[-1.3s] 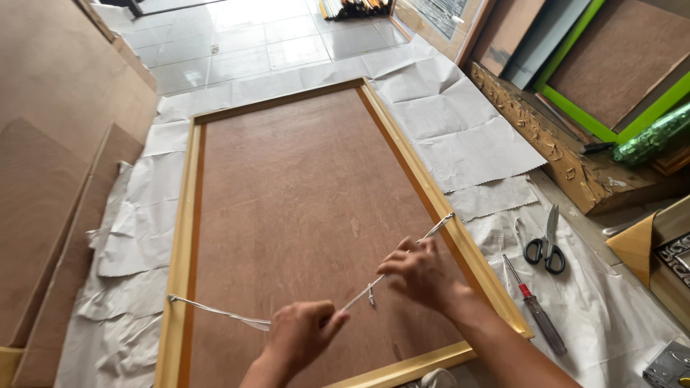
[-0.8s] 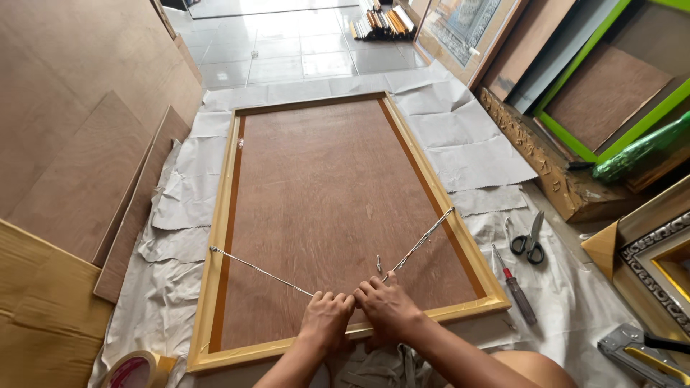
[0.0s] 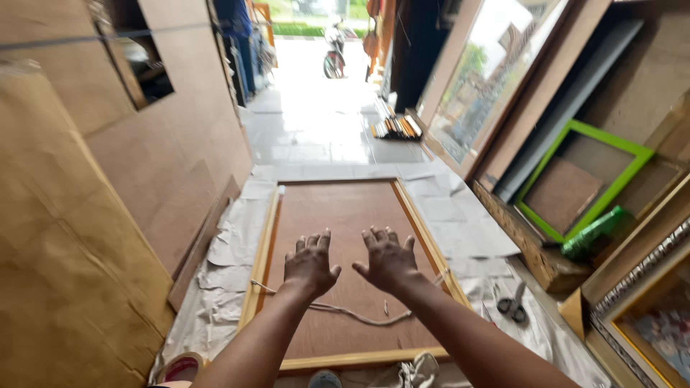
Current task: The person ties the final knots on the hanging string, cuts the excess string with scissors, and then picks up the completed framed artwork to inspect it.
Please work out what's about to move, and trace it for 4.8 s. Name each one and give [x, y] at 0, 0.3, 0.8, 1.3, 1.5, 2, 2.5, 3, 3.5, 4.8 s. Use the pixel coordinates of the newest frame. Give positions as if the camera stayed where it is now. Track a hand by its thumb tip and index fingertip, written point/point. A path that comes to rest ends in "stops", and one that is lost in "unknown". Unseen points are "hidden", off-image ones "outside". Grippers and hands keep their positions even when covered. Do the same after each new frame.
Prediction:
large gold picture frame with plywood backing: [345, 259] [345, 259] [345, 259] [345, 259] [345, 259] [345, 259] [345, 259] [345, 259] [342, 256] [336, 233]
white hanging string: [354, 316] [354, 316] [354, 316] [354, 316] [354, 316] [354, 316] [354, 316] [354, 316] [354, 316] [352, 269]
left hand: [338, 269]/[327, 232] [311, 220]/[294, 183] [289, 145]/[273, 104] [267, 159]/[253, 122] [262, 161]/[247, 122] [238, 171]/[224, 136] [254, 171]/[232, 156] [273, 276]/[253, 277] [255, 272]/[242, 288] [239, 253]/[243, 265]
right hand: [353, 266]/[363, 235] [339, 204]/[350, 176] [384, 152]/[398, 130] [389, 166]/[410, 145] [368, 156]/[389, 138] [336, 162]/[357, 153] [346, 154]/[362, 148] [401, 251]/[412, 239] [422, 285]/[452, 277] [463, 235]/[459, 258]

